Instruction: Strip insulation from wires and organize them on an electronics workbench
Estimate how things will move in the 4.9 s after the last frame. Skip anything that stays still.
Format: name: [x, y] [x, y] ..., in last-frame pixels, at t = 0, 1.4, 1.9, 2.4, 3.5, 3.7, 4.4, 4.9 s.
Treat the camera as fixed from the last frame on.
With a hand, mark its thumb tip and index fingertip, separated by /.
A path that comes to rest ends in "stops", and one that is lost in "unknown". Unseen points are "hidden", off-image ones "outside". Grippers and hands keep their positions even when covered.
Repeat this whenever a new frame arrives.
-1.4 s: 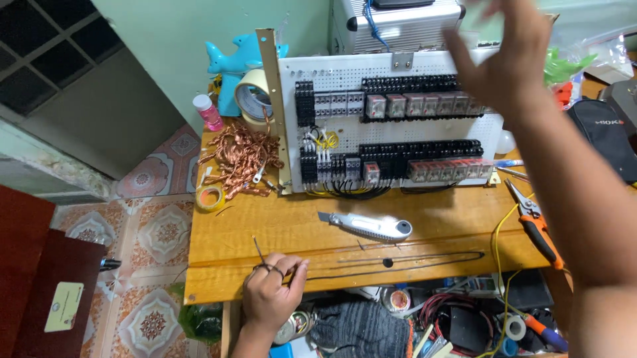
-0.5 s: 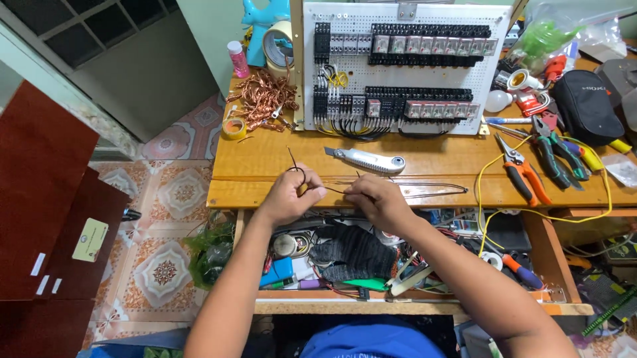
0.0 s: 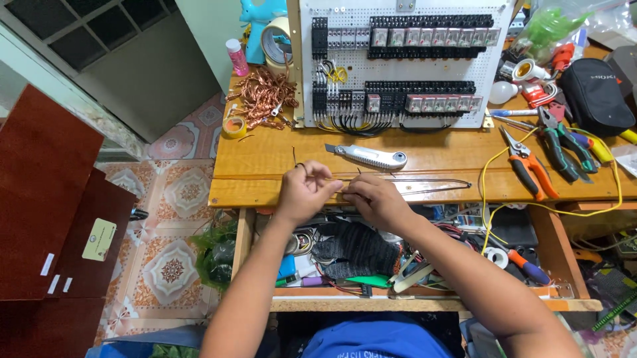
white utility knife: [369, 156] [369, 156] [369, 156] [357, 157] [378, 171] [381, 170] [392, 167] [384, 169]
left hand: [340, 183]/[328, 175] [334, 174]/[329, 174] [334, 181]/[333, 177] [329, 182]/[334, 179] [321, 186]/[335, 188] [322, 186]/[331, 190] [319, 190]/[327, 192] [319, 191]/[332, 192]
right hand: [347, 196]/[349, 195] [350, 179]/[352, 175] [350, 180]/[352, 178] [352, 167]/[345, 146] [369, 189]/[355, 184] stops

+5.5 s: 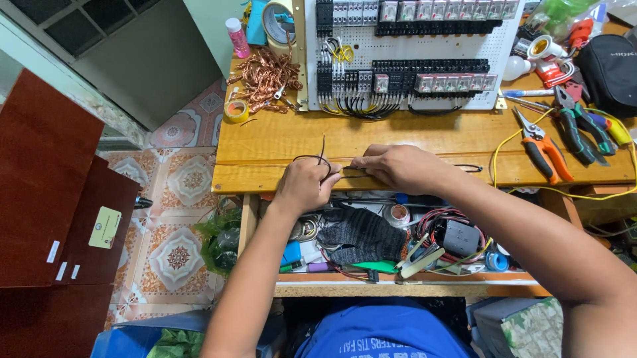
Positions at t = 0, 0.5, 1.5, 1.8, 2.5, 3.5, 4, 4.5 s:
white utility knife: [390, 152] [394, 149] [397, 151] [400, 148] [404, 148] [408, 149] hidden hidden
left hand: [338, 177]/[334, 176] [338, 176]/[337, 174] [338, 175]/[332, 178] [337, 175]/[331, 178] [338, 174]/[332, 179] [325, 181]/[345, 170] stops

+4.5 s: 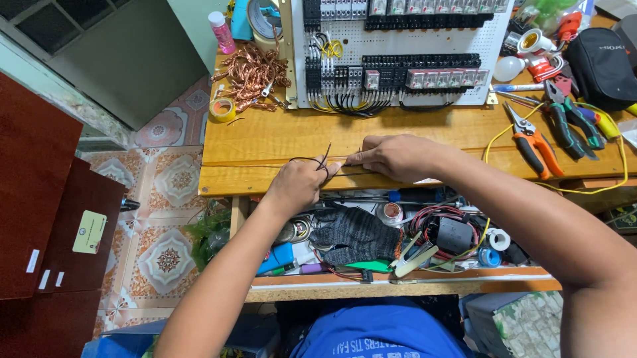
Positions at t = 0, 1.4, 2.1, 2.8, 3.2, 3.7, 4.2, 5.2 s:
white utility knife: hidden hidden hidden [397, 145] [405, 145] stops
left hand: [316, 182]/[335, 171] [317, 182]/[321, 182] [316, 181]/[321, 181] [319, 179]/[322, 180] [319, 178]/[325, 180] [320, 177]/[326, 181] [325, 175]/[331, 177] [329, 173]/[330, 176]

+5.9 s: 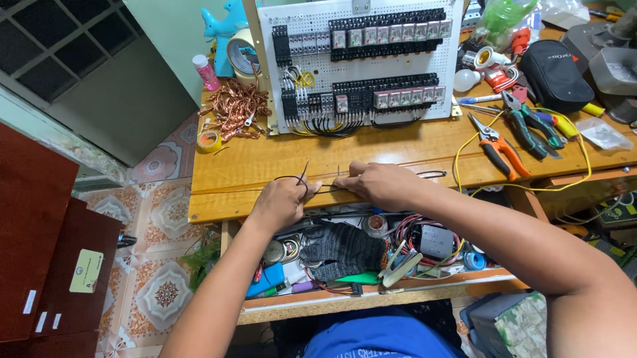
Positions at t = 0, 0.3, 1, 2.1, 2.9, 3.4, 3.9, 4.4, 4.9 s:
white utility knife: [384, 166] [384, 167] [385, 167] [388, 164] [382, 146] stops
thin black wire: [328, 186] [329, 186] [330, 186] [335, 186] [344, 194] [314, 183] [311, 182] [308, 186] [310, 188]
left hand: [310, 193]/[312, 197] [309, 193]/[311, 196] [310, 193]/[310, 198] [311, 193]/[313, 196] [316, 201]/[306, 177] [309, 190]/[305, 177] [306, 184]/[305, 179] [303, 187]/[301, 187] [305, 186]/[301, 190]
right hand: [354, 190]/[337, 187] [356, 191]/[339, 187] [361, 190]/[346, 187] [369, 188]/[356, 185] [362, 152]/[358, 136] [319, 182]/[320, 175] [315, 184]/[312, 173] [313, 190]/[294, 163] [315, 190]/[297, 162]

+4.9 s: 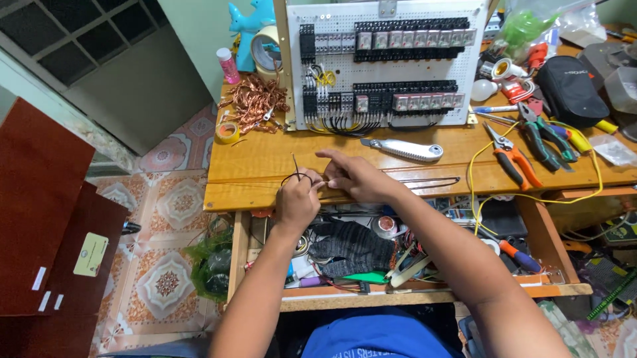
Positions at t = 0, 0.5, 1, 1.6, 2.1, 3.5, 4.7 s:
right hand: [331, 185]/[316, 157] [329, 184]/[312, 157] [332, 182]/[334, 180] [333, 184]/[338, 182] [326, 185]/[335, 182] [330, 179]/[339, 176] [324, 182]/[327, 180]

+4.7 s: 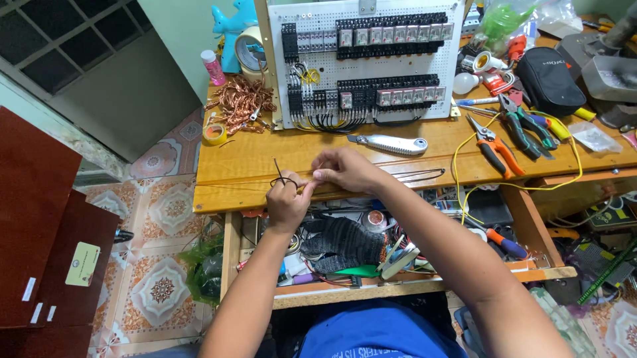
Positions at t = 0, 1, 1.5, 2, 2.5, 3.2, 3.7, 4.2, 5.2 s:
thin black wire: [313, 182] [316, 182] [318, 183] [321, 183] [350, 190] [341, 189] [346, 190] [349, 174] [350, 169]
left hand: [316, 179]/[304, 187] [316, 180]/[303, 188] [316, 179]/[304, 186] [318, 179]/[303, 186] [318, 179]/[301, 188] [317, 179]/[301, 187] [318, 179]/[302, 186] [322, 203]/[319, 188] [338, 169]/[332, 165]
right hand: [311, 178]/[314, 176] [321, 184]/[318, 177] [318, 187]/[318, 176] [321, 179]/[320, 172] [371, 153]/[374, 143] [358, 162]/[353, 137] [352, 161]/[355, 164] [356, 176]/[355, 163] [364, 169]/[359, 166]

